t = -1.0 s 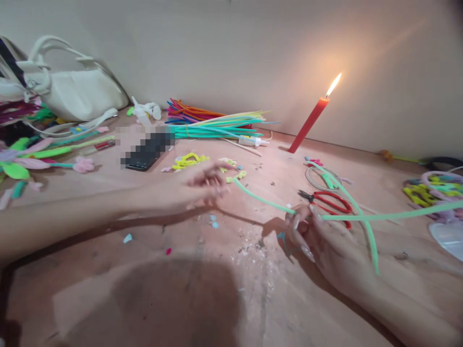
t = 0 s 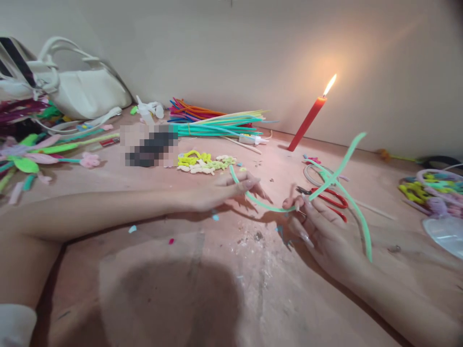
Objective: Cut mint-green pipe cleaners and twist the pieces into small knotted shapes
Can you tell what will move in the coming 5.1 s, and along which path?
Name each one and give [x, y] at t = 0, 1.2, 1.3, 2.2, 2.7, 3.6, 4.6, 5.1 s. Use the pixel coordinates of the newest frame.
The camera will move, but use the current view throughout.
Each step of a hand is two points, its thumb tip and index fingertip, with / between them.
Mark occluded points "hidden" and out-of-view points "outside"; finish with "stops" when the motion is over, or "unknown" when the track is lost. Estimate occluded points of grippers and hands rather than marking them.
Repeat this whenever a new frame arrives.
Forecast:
mint-green pipe cleaner: [300, 203] [300, 198] [302, 198] [282, 229] [283, 221] [279, 224] [277, 202] [275, 200]
left hand: [265, 181]/[258, 196] [284, 217]/[282, 202] [287, 216]/[280, 208] unknown
right hand: [298, 198]/[291, 207] [310, 186]/[292, 182] [310, 186]/[292, 183] [283, 213]/[284, 221] [283, 215]/[279, 230] [269, 215]/[265, 212] [280, 203]/[266, 223] [280, 205]/[258, 219]

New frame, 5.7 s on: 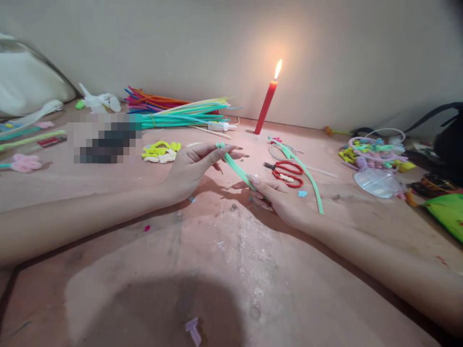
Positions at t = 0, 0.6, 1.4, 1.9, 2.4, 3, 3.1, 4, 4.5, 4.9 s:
mint-green pipe cleaner: [239, 171] [242, 170] [231, 152] [227, 163] [225, 152] [228, 161] [229, 161] [229, 183] [230, 176] [231, 171]
red-handled scissors: [286, 173] [286, 173] [286, 173] [286, 173] [286, 173] [285, 149] [283, 153] [259, 210] [268, 218] [267, 215]
left hand: [237, 145]/[237, 153] [238, 140]/[232, 156] [216, 103]/[212, 126] [239, 122]/[227, 142] [215, 106]/[210, 132] [214, 128]/[214, 138] [213, 130]/[219, 138] [216, 139]/[217, 147] [217, 136]/[210, 145] [217, 136]/[210, 145]
right hand: [244, 174]/[239, 197] [247, 172]/[257, 198] [252, 170]/[258, 193] [234, 202]/[247, 214] [284, 178]/[293, 165] [279, 159]/[271, 140] [272, 165]/[267, 142] [248, 231]/[235, 188] [261, 250]/[239, 199] [258, 232]/[242, 199]

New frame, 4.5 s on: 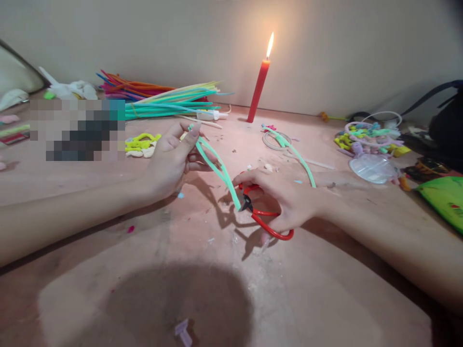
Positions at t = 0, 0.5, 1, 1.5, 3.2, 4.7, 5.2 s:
mint-green pipe cleaner: [220, 169] [221, 163] [217, 170] [218, 152] [246, 196] [247, 182] [237, 175]
red-handled scissors: [260, 211] [259, 208] [251, 212] [262, 194] [256, 177] [256, 171] [276, 183]
short mint-green pipe cleaner piece: hidden hidden hidden hidden [240, 186] [227, 199] [226, 215]
left hand: [204, 125]/[196, 135] [203, 124]/[196, 135] [204, 131]/[201, 141] [199, 112]/[191, 126] [224, 236]/[247, 236] [236, 176]/[219, 189] [229, 147]/[210, 163]
right hand: [254, 245]/[230, 193] [251, 226]/[234, 192] [238, 219]/[234, 203] [249, 197]/[244, 176] [242, 169]/[247, 156] [253, 170]/[249, 167] [270, 155]/[281, 164]

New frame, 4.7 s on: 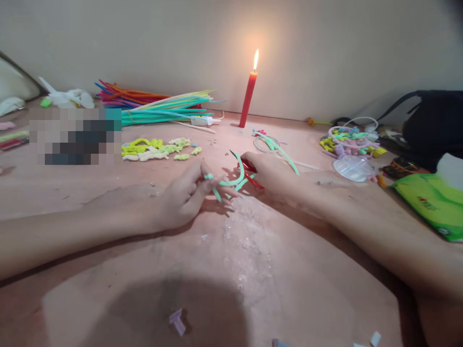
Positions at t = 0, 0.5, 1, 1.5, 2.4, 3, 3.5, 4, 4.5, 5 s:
mint-green pipe cleaner: [236, 180] [227, 174] [229, 172] [243, 188] [215, 148] [213, 149] [217, 129] [228, 161] [227, 169] [230, 154]
red-handled scissors: [247, 172] [265, 182] [265, 182] [265, 182] [265, 182] [249, 174] [269, 165] stops
short mint-green pipe cleaner piece: [218, 196] [217, 210] [218, 193] [217, 231] [204, 159] [198, 158] [204, 149] [210, 171] stops
left hand: [225, 175]/[211, 187] [219, 149]/[203, 164] [223, 140]/[210, 161] [237, 203]/[228, 208] [199, 118]/[189, 139] [181, 104]/[170, 128] [199, 118]/[190, 134] [214, 134]/[205, 156] [226, 143]/[214, 164] [216, 134]/[204, 155]
right hand: [244, 172]/[241, 169] [260, 157]/[271, 166] [257, 166]/[265, 176] [166, 134]/[174, 148] [226, 178]/[232, 187] [246, 189]/[223, 158] [234, 142]/[213, 157] [237, 136]/[236, 163] [224, 145]/[226, 179] [227, 144]/[224, 157]

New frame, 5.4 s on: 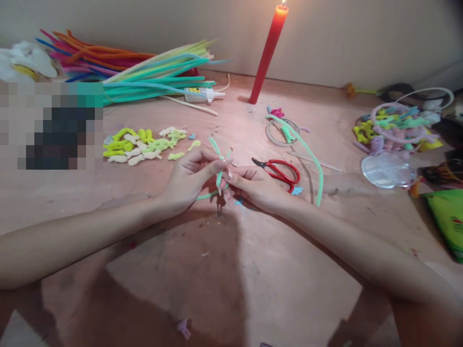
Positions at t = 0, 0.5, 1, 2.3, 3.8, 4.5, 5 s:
mint-green pipe cleaner: [220, 175] [214, 178] [220, 176] [219, 182] [225, 185] [226, 182] [223, 173]
left hand: [237, 162]/[215, 170] [227, 144]/[213, 156] [241, 149]/[225, 161] [244, 166]/[236, 171] [252, 181]/[237, 177] [251, 175]/[222, 162] [245, 165]/[221, 160]
right hand: [223, 173]/[222, 190] [218, 172]/[223, 175] [216, 186]/[220, 185] [205, 191]/[219, 206] [211, 191]/[234, 221] [210, 189]/[221, 188] [221, 182]/[228, 179]

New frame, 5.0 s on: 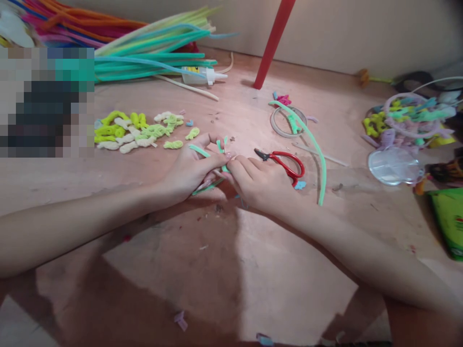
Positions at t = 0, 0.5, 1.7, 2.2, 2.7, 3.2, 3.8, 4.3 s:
mint-green pipe cleaner: [224, 164] [229, 155] [231, 170] [227, 171] [228, 174] [231, 167] [235, 162] [235, 164]
left hand: [248, 156]/[222, 150] [247, 142]/[232, 149] [246, 154]/[219, 176] [247, 158]/[224, 158] [244, 157]/[226, 156] [239, 155]/[233, 142] [241, 151]/[243, 151] [226, 163]/[230, 174]
right hand: [222, 174]/[228, 171] [229, 152]/[237, 178] [221, 171]/[240, 192] [217, 172]/[233, 190] [218, 172]/[236, 192] [228, 162]/[230, 177] [234, 159]/[234, 178] [233, 160]/[234, 177]

